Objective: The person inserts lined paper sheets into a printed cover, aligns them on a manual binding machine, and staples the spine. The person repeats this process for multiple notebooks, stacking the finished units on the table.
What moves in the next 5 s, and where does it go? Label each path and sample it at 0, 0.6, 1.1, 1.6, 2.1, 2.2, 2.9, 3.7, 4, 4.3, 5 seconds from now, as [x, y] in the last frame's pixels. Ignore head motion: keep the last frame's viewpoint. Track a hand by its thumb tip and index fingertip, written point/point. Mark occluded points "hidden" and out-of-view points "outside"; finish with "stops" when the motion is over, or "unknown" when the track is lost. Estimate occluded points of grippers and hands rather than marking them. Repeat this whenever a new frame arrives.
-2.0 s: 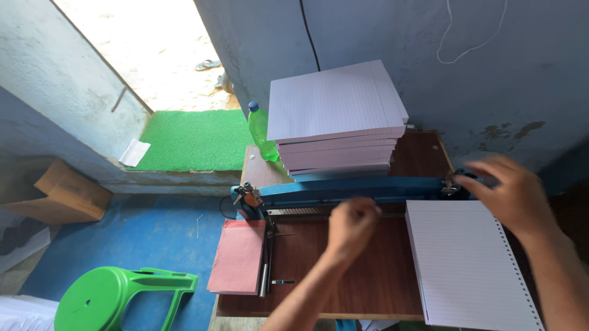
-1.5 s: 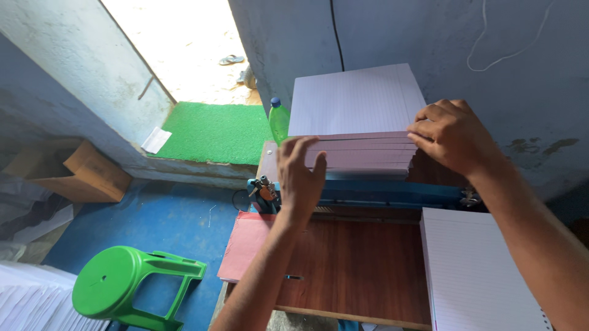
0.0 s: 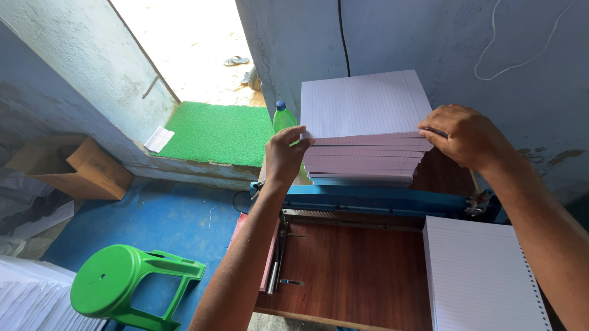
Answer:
left hand: [312, 140]/[304, 125] [310, 140]/[304, 127] [311, 141]/[303, 127] [311, 141]/[304, 129] [310, 142]/[304, 129] [310, 141]/[304, 129] [312, 141]/[303, 128] [362, 121]/[366, 116] [361, 115]/[364, 115] [363, 119]/[366, 116] [291, 125]/[283, 121]
right hand: [422, 135]/[423, 129] [423, 138]/[423, 124] [422, 136]/[422, 126] [418, 136]/[417, 131] [416, 134]/[418, 129] [417, 135]/[418, 129] [416, 132]/[418, 128] [418, 105]/[424, 102] [421, 132]/[426, 94] [423, 117]/[421, 98] [439, 107]/[447, 96]

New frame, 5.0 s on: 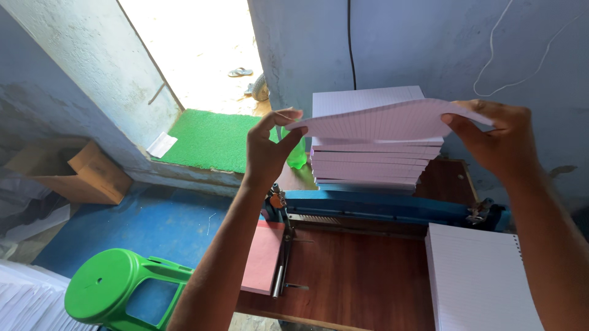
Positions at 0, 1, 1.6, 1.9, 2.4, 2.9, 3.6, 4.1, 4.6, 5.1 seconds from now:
bunch of lined paper sheets: [385, 120] [356, 253] [356, 256] [355, 254] [356, 254] [357, 253] [357, 258] [357, 250] [352, 271] [352, 261]
left hand: [303, 130]/[296, 126] [305, 248]/[309, 244] [306, 247]/[306, 238] [307, 249]/[307, 240] [308, 247]/[310, 243] [308, 249]/[308, 245] [303, 256]/[308, 251] [296, 258]/[307, 242] [298, 289]/[309, 275] [304, 276]/[312, 266]
right hand: [444, 118]/[451, 108] [398, 255]/[400, 256] [405, 254]/[398, 246] [401, 257]/[393, 254] [404, 257]/[397, 252] [416, 251]/[415, 245] [435, 247]/[418, 252] [420, 256]/[417, 252] [410, 292]/[410, 287] [403, 282]/[403, 278]

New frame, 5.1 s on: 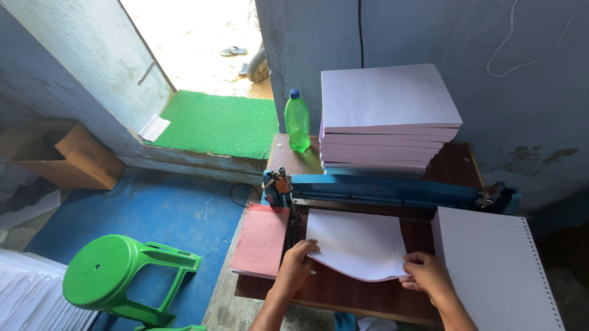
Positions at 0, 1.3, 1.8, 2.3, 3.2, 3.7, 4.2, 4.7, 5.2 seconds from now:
bunch of lined paper sheets: [356, 245] [346, 240] stops
left hand: [308, 260]/[317, 250] [320, 266]/[317, 257] [318, 263]/[319, 265] stops
right hand: [406, 265]/[406, 260] [394, 262]/[395, 256] [382, 265]/[396, 255] [381, 273]/[392, 257] [393, 246]/[394, 245] [379, 280]/[385, 241] [379, 276]/[386, 240] stops

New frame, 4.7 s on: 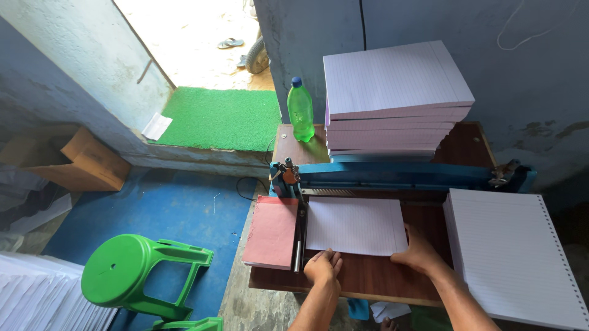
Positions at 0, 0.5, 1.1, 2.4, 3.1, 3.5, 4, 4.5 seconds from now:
bunch of lined paper sheets: [356, 226] [357, 226] [357, 227] [355, 226] [355, 233] [360, 226] [382, 202] [411, 211]
left hand: [328, 251]/[329, 249] [330, 251]/[330, 250] [330, 253]/[331, 252] [327, 252]/[329, 250] [359, 285]/[348, 261] [352, 246]/[356, 233] [360, 209]/[361, 201] [385, 204]/[388, 205]
right hand: [392, 259]/[399, 225] [392, 259]/[396, 228] [393, 258]/[392, 239] [398, 241]/[404, 229] [399, 248]/[394, 253] [403, 229]/[396, 231] [420, 208]/[418, 204] [452, 219]/[446, 216]

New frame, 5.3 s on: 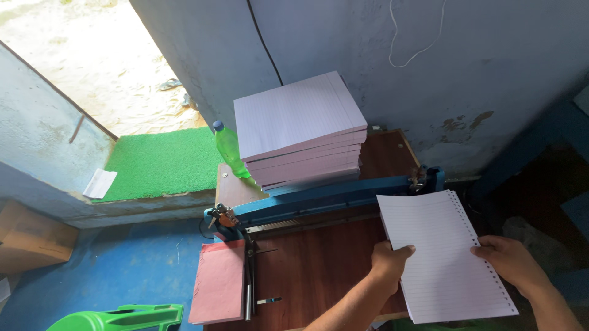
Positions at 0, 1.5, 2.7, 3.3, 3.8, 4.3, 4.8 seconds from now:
left hand: [411, 248]/[407, 253] [406, 253]/[393, 250] [424, 260]/[409, 258] [323, 186]/[323, 183] [300, 142]/[297, 136] [305, 142]/[300, 133] [308, 136]/[304, 125]
right hand: [474, 248]/[476, 251] [472, 230]/[475, 240] [477, 223]/[478, 244] [413, 151]/[424, 137] [339, 137]/[337, 123] [340, 130]/[339, 125] [339, 128]/[341, 123]

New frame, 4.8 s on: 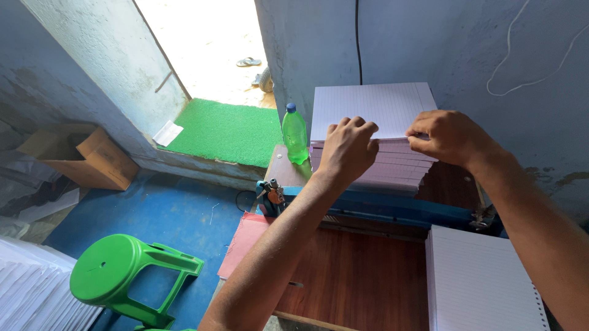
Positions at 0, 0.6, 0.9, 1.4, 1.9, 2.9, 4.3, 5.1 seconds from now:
bunch of lined paper sheets: [375, 112] [372, 111] [371, 123] [376, 138] [379, 142] [351, 248] stops
left hand: [375, 141]/[374, 129] [367, 135]/[371, 135] [364, 151]/[369, 145] [328, 159]/[334, 151] [315, 134]/[308, 127] [306, 238]/[310, 235] [304, 240]/[304, 233] [301, 244]/[303, 241]
right hand: [409, 141]/[412, 137] [408, 135]/[411, 130] [430, 162]/[432, 140] [432, 161]/[428, 148] [457, 147]/[456, 137] [400, 255]/[400, 249] [402, 254]/[396, 250] [426, 255]/[410, 251]

